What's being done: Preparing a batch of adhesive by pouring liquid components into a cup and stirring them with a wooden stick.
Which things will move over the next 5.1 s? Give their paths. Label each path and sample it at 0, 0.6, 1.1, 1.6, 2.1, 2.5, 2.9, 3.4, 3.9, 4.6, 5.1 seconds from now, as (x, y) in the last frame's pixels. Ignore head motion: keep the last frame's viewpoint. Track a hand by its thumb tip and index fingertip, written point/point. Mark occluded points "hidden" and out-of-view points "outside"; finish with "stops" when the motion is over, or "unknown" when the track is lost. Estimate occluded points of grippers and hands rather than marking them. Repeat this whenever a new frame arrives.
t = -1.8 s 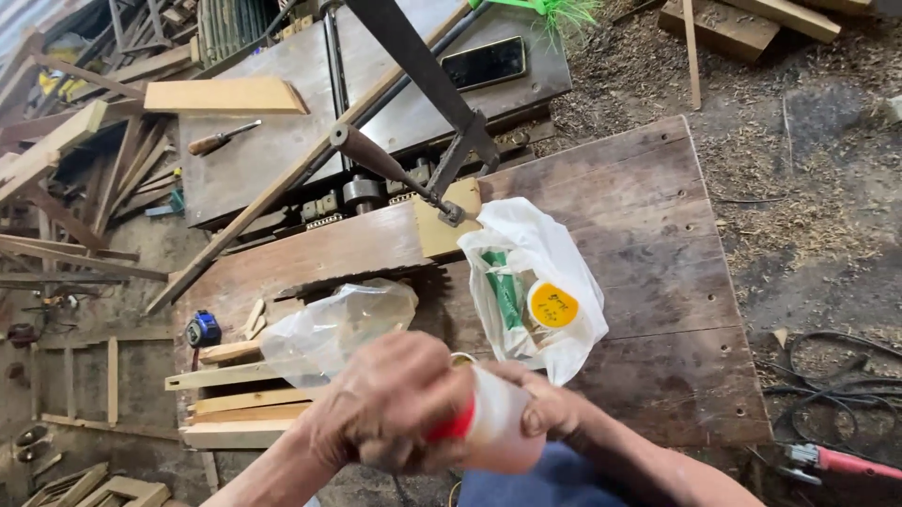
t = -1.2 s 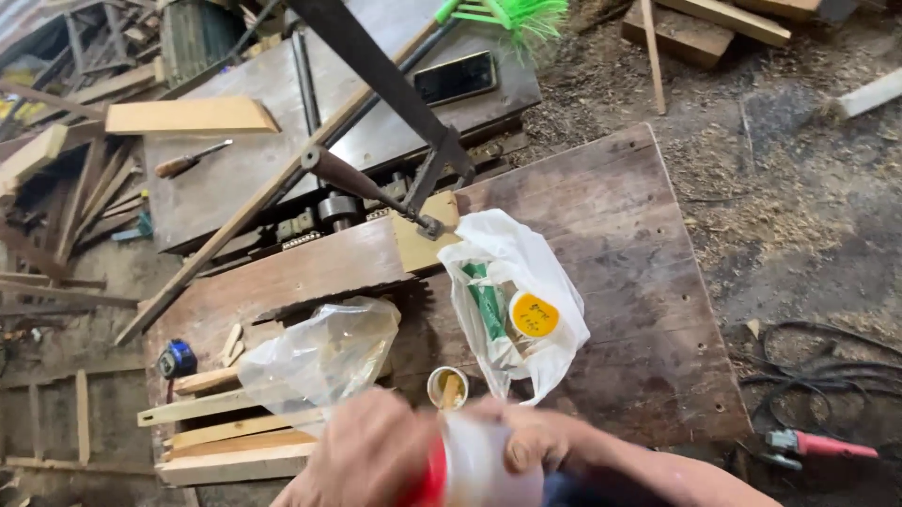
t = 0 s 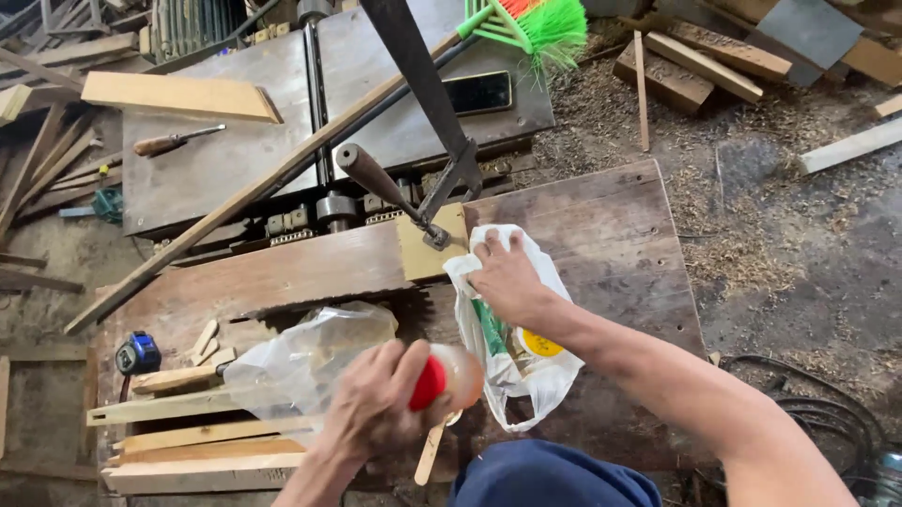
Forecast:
red-capped bottle of amber liquid: (448, 379) (515, 278) (531, 282) stops
white plastic bottle: (536, 344) (536, 344) (536, 344) (550, 345) (598, 419) (564, 396) (510, 407) (462, 414) (445, 409) (444, 419) (448, 426)
yellow bottle cap: (543, 342) (543, 342) (543, 342) (529, 344) (576, 415) (551, 400) (480, 408) (430, 410) (413, 406) (410, 422) (414, 428)
white plastic bag: (514, 324) (530, 311) stops
left hand: (450, 395)/(426, 358) (510, 293)/(501, 254) (550, 340)/(558, 294) (540, 375)/(534, 317) (587, 448)/(603, 398) (576, 441)/(552, 370) (517, 446)/(468, 399) (452, 437)/(422, 412) (427, 417)/(404, 382) (438, 419)/(400, 430) (439, 425)/(405, 403)
right hand: (497, 300)/(480, 280) (516, 218)/(518, 226) (585, 272)/(584, 228) (583, 352)/(568, 297) (595, 472)/(554, 393) (533, 433)/(546, 356) (496, 430)/(506, 366) (454, 432)/(465, 372) (434, 422)/(452, 371) (436, 427)/(455, 383) (434, 436)/(458, 388)

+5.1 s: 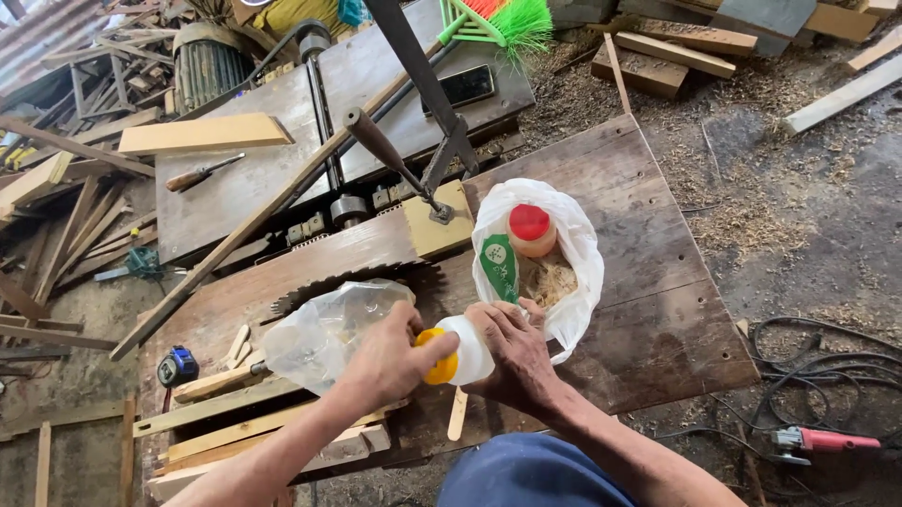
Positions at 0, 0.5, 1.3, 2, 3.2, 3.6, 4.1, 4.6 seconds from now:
white plastic bottle: (467, 351) (465, 360) (531, 384) (529, 373) (523, 364) (530, 359) (528, 356) (523, 357)
yellow bottle cap: (435, 356) (442, 367) (455, 299) stops
flat wooden stirring stick: (458, 413) (458, 413) (458, 413) (457, 390) (456, 383) stops
left hand: (457, 338)/(425, 333) (448, 389)/(437, 341) (451, 312)/(439, 298) (455, 410)/(451, 399) (450, 405)/(446, 394) (451, 403)/(440, 390) stops
right hand: (456, 368)/(472, 314) (455, 383)/(468, 325) (513, 412)/(535, 354) (527, 410)/(527, 344) (524, 396)/(519, 337) (536, 393)/(524, 331) (532, 390)/(519, 330) (524, 390)/(515, 329)

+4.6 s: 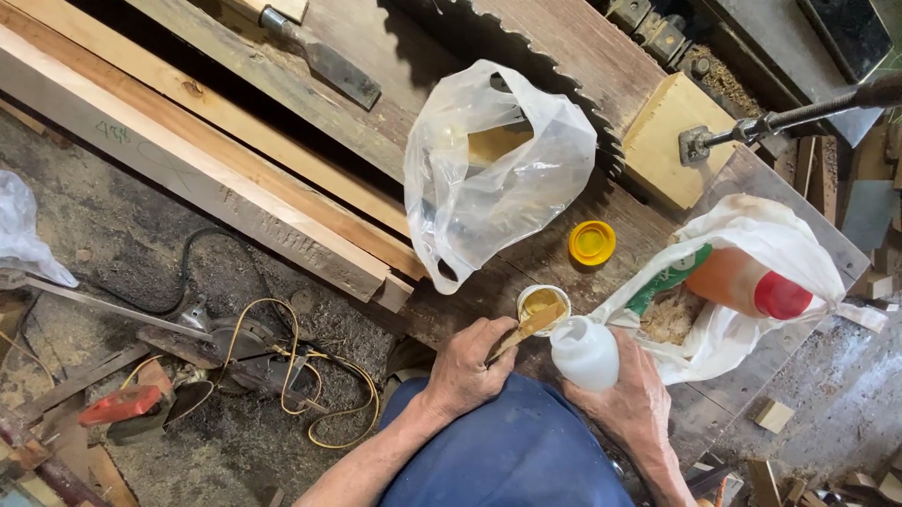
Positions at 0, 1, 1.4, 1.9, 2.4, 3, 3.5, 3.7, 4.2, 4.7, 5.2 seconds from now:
white plastic bottle: (585, 353) (579, 351) (582, 353) (619, 375) (587, 352) (638, 350) (637, 340) stops
small white mixing cup: (543, 308) (543, 308) (543, 308) (543, 308) (543, 308) (543, 308) (543, 308) (543, 308) (543, 308) (537, 323) (531, 350)
flat wooden stirring stick: (526, 330) (538, 330) (541, 331) (538, 319) (565, 322) (560, 329) (548, 320) (545, 321) (547, 314) (544, 326) (538, 351)
left hand: (511, 346)/(515, 325) (528, 351)/(526, 325) (527, 351)/(531, 329) (513, 339)/(524, 318) (524, 344)/(542, 329) (520, 347)/(536, 334) (510, 341)/(525, 322) (510, 338)/(520, 316) (512, 313)/(513, 301) (506, 312)/(508, 312) (500, 323)/(497, 325)
right hand: (567, 386)/(608, 329) (558, 381)/(604, 328) (559, 380)/(606, 328) (584, 404)/(643, 347) (564, 384)/(607, 323) (602, 368)/(665, 317) (605, 361)/(673, 327) (603, 387)/(633, 382) (529, 326)/(519, 335) (536, 341)/(535, 343) (528, 369)/(535, 373)

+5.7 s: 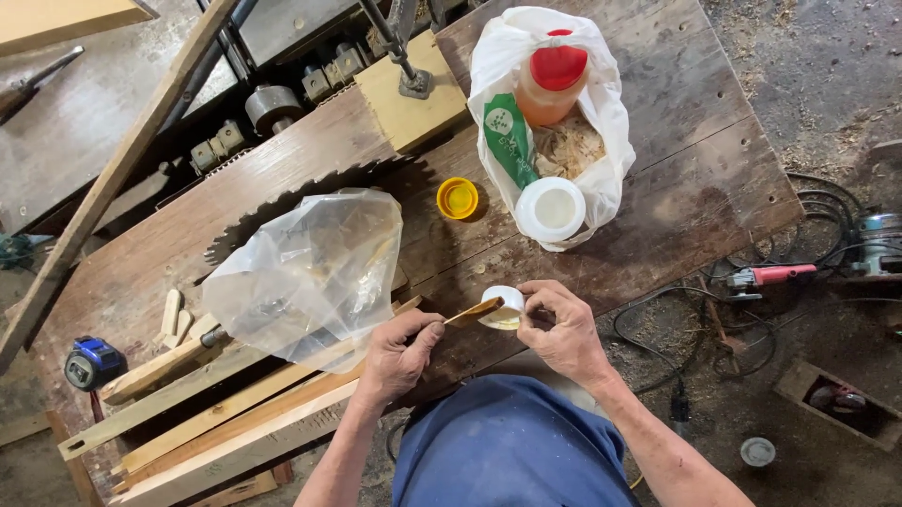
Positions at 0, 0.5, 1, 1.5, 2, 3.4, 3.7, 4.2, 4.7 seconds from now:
small white mixing cup: (502, 307) (506, 314) (518, 313) (555, 297) (559, 295) (534, 305) stops
flat wooden stirring stick: (472, 313) (488, 321) (483, 327) (474, 279) (492, 259) (522, 303) stops
left hand: (441, 322)/(447, 324) (464, 340)/(467, 330) (442, 349)/(463, 336) (455, 287)/(461, 275) (472, 271)/(478, 261) (478, 332)/(504, 308) (483, 321)/(500, 305) (485, 321)/(501, 315) (488, 326)/(507, 312)
right hand: (520, 319)/(529, 316) (526, 318)/(534, 318) (537, 317)/(542, 316) (571, 308)/(578, 308) (577, 306)/(585, 307) (555, 314)/(561, 316) (553, 315)/(562, 314) stops

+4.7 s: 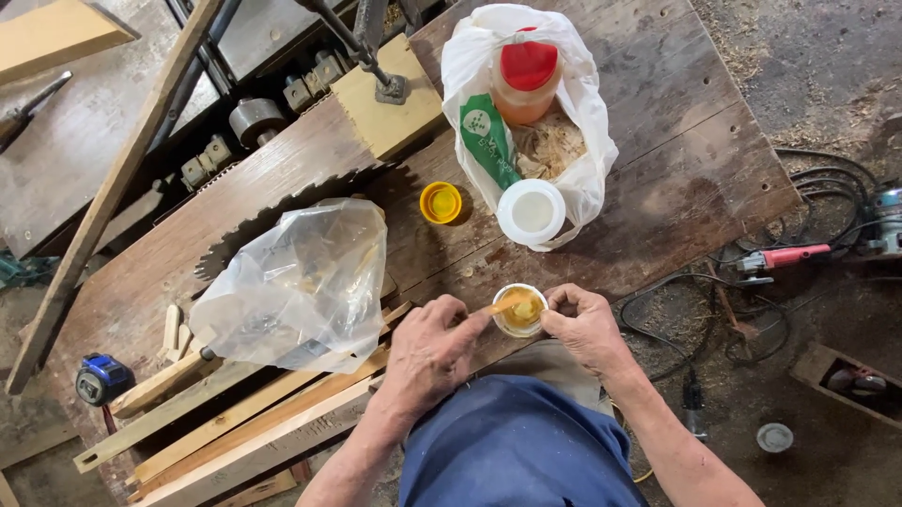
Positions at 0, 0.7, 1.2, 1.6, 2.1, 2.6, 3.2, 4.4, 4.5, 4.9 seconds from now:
small white mixing cup: (520, 310) (505, 305) (496, 306) (507, 312) (520, 326) (514, 317) (513, 310) stops
flat wooden stirring stick: (502, 306) (494, 307) (492, 315) (493, 322) (505, 337) (508, 335) (506, 323) (488, 314) (497, 328) (495, 316)
left hand: (472, 334)/(490, 319) (463, 337)/(475, 311) (471, 334)/(479, 322) (467, 343)/(476, 327) (479, 356)/(488, 340) (486, 352)/(493, 339) (483, 354)/(477, 359) (469, 334)/(468, 335) (473, 341)/(471, 347) (477, 336)/(483, 327)
right hand: (538, 316)/(546, 311) (526, 311)/(534, 312) (515, 311)/(523, 314) (528, 322)/(545, 311) (547, 315)/(530, 300) (541, 303)/(530, 289) (541, 295)/(525, 281) (539, 291)/(524, 276) stops

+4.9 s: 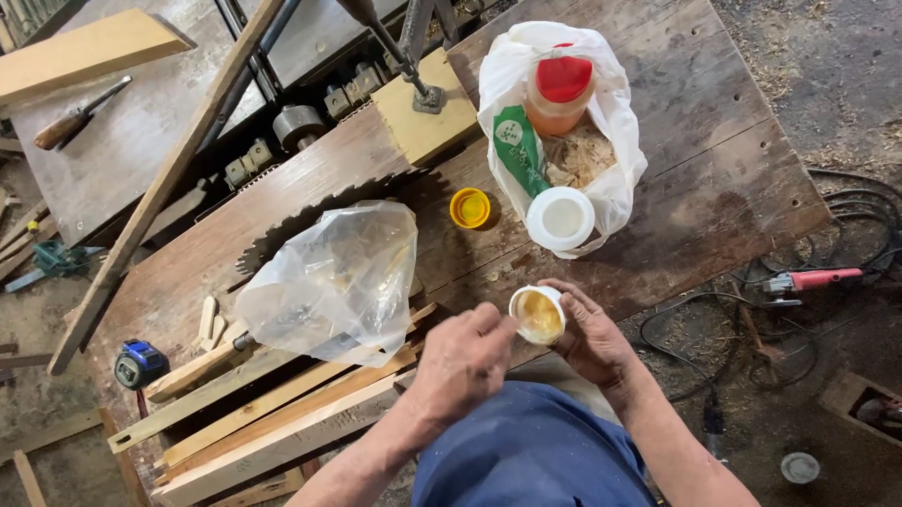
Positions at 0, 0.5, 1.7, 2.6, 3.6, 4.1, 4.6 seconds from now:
yellow bottle cap: (469, 208) (469, 208) (495, 215) (573, 203) (572, 201) (582, 212) (572, 197)
flat wooden stirring stick: (524, 318) (506, 316) (492, 309) hidden hidden hidden hidden
left hand: (505, 337)/(512, 329) (492, 327)/(493, 316) (501, 249)/(478, 199) (598, 207)/(540, 220) (595, 215)/(543, 219) (572, 243)/(565, 205) (571, 232)/(566, 194)
right hand: (564, 300)/(546, 284) (549, 282)/(534, 283) (565, 261)/(562, 179) (556, 253)/(558, 191) (550, 259)/(553, 205) (551, 257)/(555, 207) (553, 270)/(555, 206)

